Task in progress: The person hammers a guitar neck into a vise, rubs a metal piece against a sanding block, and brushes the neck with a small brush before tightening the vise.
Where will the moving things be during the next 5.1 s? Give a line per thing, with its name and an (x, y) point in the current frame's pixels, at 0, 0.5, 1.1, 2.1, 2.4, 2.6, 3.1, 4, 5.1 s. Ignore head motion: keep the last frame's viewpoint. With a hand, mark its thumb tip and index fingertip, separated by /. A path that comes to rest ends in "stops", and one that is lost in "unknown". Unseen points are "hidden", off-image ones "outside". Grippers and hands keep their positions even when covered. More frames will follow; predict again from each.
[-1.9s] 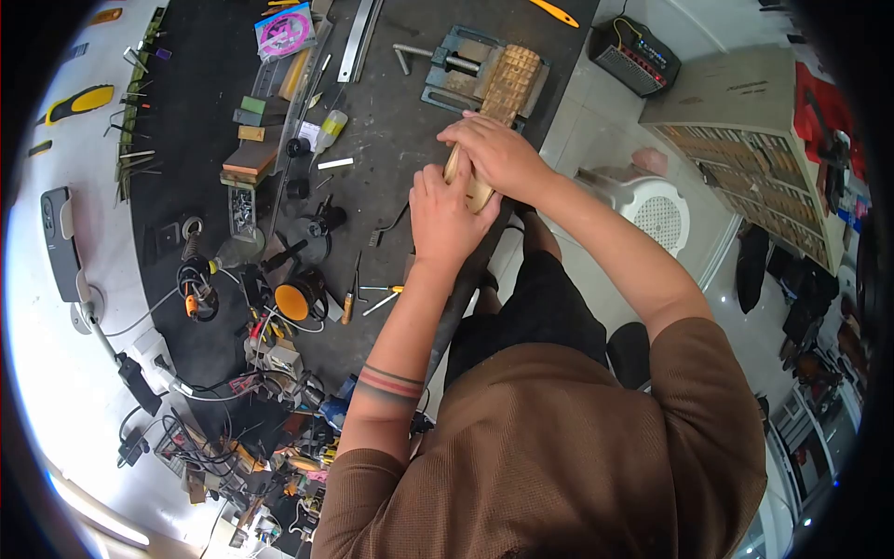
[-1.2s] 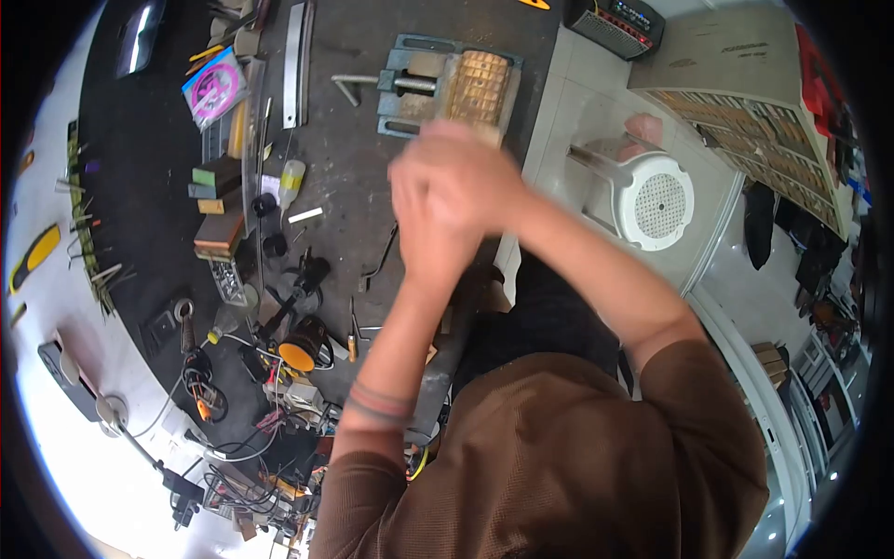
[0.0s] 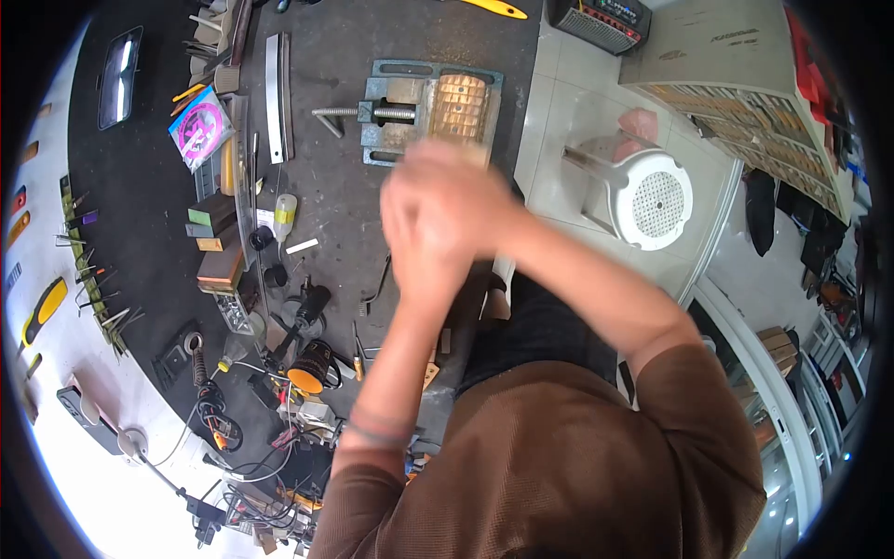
wooden sanding block with red-brown sandpaper: (450, 193) (438, 250) (444, 204) (425, 286) (459, 85) (436, 267) (458, 143) (419, 359) (421, 355)
left hand: (452, 206)/(432, 176) (450, 237)/(430, 207) (437, 195)/(424, 182) (415, 254)/(404, 242) (481, 93)/(444, 55) (442, 267)/(428, 244) (471, 159)/(450, 124) (430, 349)/(413, 326) (438, 344)/(420, 321)
right hand: (414, 213)/(397, 198) (400, 257)/(392, 242) (404, 214)/(393, 203) (391, 299)/(391, 281) (415, 97)/(404, 85) (394, 286)/(390, 268) (411, 127)/(401, 118) (393, 371)/(390, 358) (394, 359)/(388, 348)

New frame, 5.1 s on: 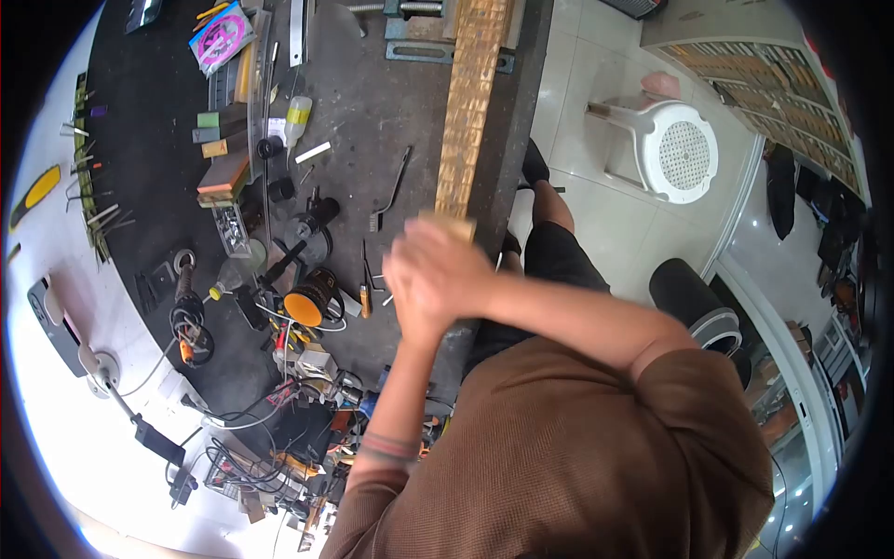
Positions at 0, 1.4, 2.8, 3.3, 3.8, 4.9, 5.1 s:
wooden sanding block with red-brown sandpaper: (437, 263) (463, 154) outside outside (476, 62) (436, 248) (481, 32)
left hand: (457, 256)/(438, 223) (477, 166)/(453, 125) outside outside (461, 59)/(433, 41) (446, 237)/(406, 205) (500, 51)/(471, 7)
right hand: (406, 263)/(400, 248) (420, 158)/(416, 141) outside outside (422, 55)/(430, 45) (406, 248)/(400, 232) (429, 39)/(429, 30)

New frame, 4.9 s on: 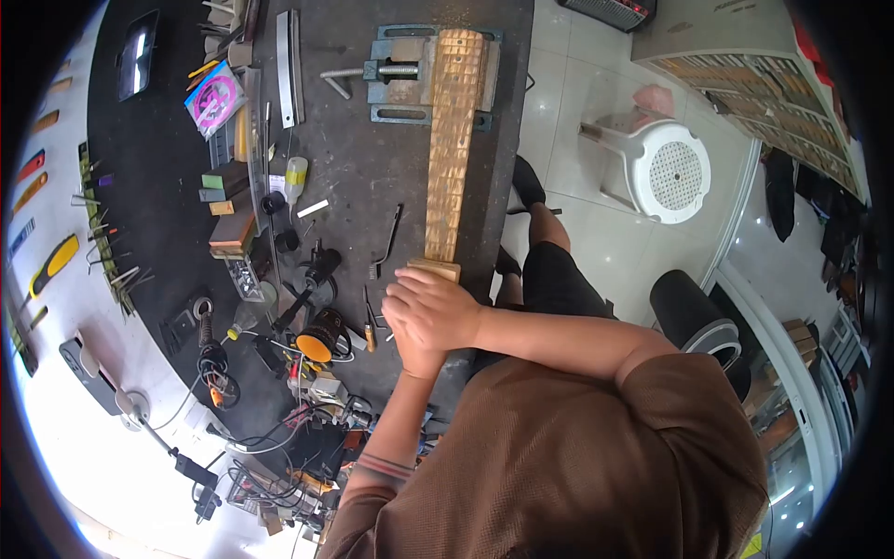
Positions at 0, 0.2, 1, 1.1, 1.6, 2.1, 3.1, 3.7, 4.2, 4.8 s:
wooden sanding block with red-brown sandpaper: (427, 300) (453, 105) (383, 280) (404, 311) (516, 404) (490, 390) (526, 397) (491, 376) (496, 379) (363, 355)
yellow-handled paintbrush: hidden hidden outside outside (463, 19) (416, 182) (433, 349) outside (399, 3) hidden
left hand: (437, 288)/(399, 263) (473, 120)/(443, 78) (323, 288)/(366, 247) (351, 323)/(386, 286) (485, 430)/(501, 401) (452, 423)/(465, 388) (492, 436)/(495, 402) (453, 414)/(459, 377) (455, 406)/(460, 376) (373, 356)/(327, 352)
right hand: (401, 303)/(394, 289) (405, 115)/(405, 104) outside (520, 11)/outside (464, 47)/(462, 37) (408, 152)/(396, 142) (451, 342)/(442, 343) outside outside (327, 95)/(307, 103)

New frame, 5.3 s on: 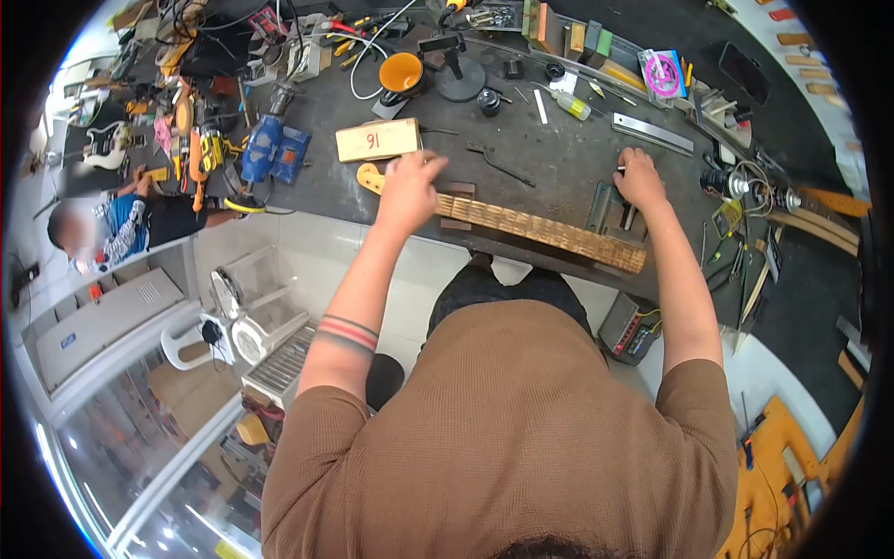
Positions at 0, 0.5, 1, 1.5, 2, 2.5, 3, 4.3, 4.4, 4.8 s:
metal vise screw with bent handle: (627, 170) (627, 172) (634, 165) (641, 174) (634, 169) (639, 168) (642, 166) (646, 159) (645, 161) (642, 167)
left hand: (429, 182)/(443, 155) (547, 241)/(565, 216) (606, 263)/(606, 234) (610, 265)/(623, 238) stops
right hand: (621, 169)/(624, 159) (617, 169)/(623, 158) (621, 152)/(626, 152) (654, 167)/(654, 161) (639, 143)/(629, 151) (645, 147)/(637, 148) (635, 151)/(631, 140) (648, 147)/(636, 141) stops

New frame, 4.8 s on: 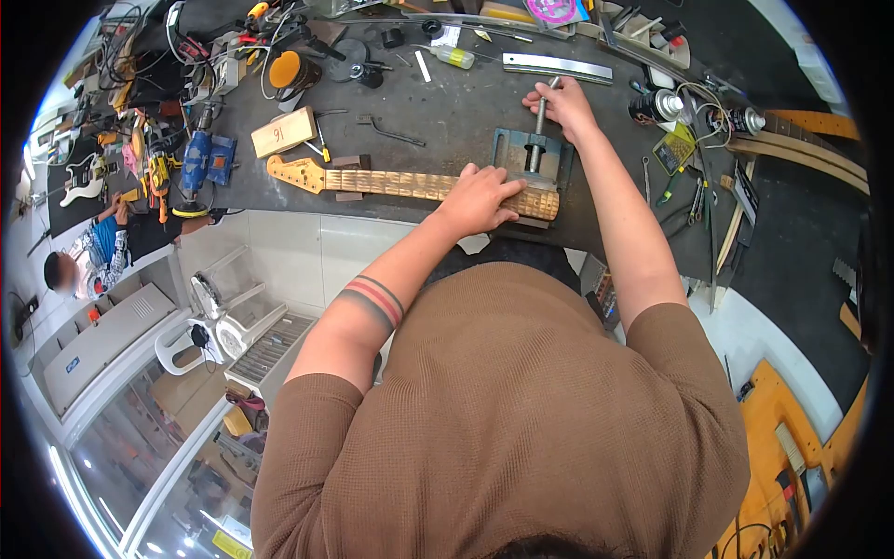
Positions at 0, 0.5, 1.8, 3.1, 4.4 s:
wooden sanding block with red-brown sandpaper: (284, 131) (284, 131) (284, 131) (282, 131) (222, 223)
small black wire brush: (391, 133) (391, 133) (391, 133) (391, 133) (254, 183)
left hand: (513, 215)/(524, 181) (513, 215)/(523, 182) (507, 213)/(521, 181) (279, 144)/(274, 118) (187, 230)/(200, 198)
right hand: (537, 80)/(539, 79) (525, 90)/(523, 85) (529, 73)/(524, 85) (463, 114)/(467, 88) (245, 192)/(241, 180)

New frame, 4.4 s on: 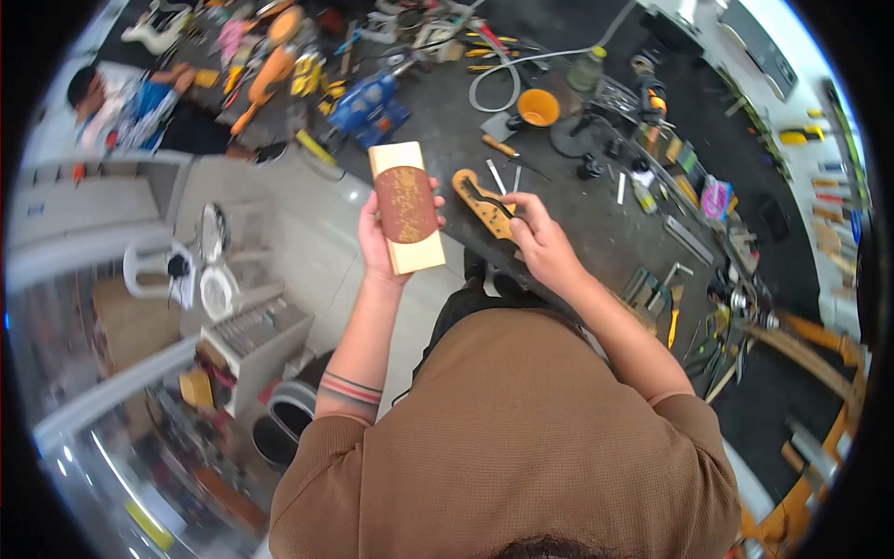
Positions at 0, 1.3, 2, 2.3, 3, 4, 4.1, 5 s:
wooden sanding block with red-brown sandpaper: (407, 207) (403, 390) (439, 386) (446, 381) (437, 383) (439, 372) (430, 377) (427, 385)
small black wire brush: (500, 205) (434, 348) (447, 351) (453, 355) (474, 362) (464, 379) (468, 381) (477, 389)
left hand: (374, 187)/(417, 166) (372, 389)/(399, 361) (403, 386)/(438, 358) (411, 381)/(445, 356) (403, 385)/(435, 358) (401, 378)/(430, 347) (398, 380)/(426, 349) (397, 388)/(424, 359)
right hand: (515, 218)/(508, 199) (460, 353)/(434, 358) (486, 351)/(456, 364) (492, 356)/(463, 369) (501, 365)/(476, 374) (497, 380)/(472, 389) (497, 382)/(474, 391) (503, 387)/(477, 401)

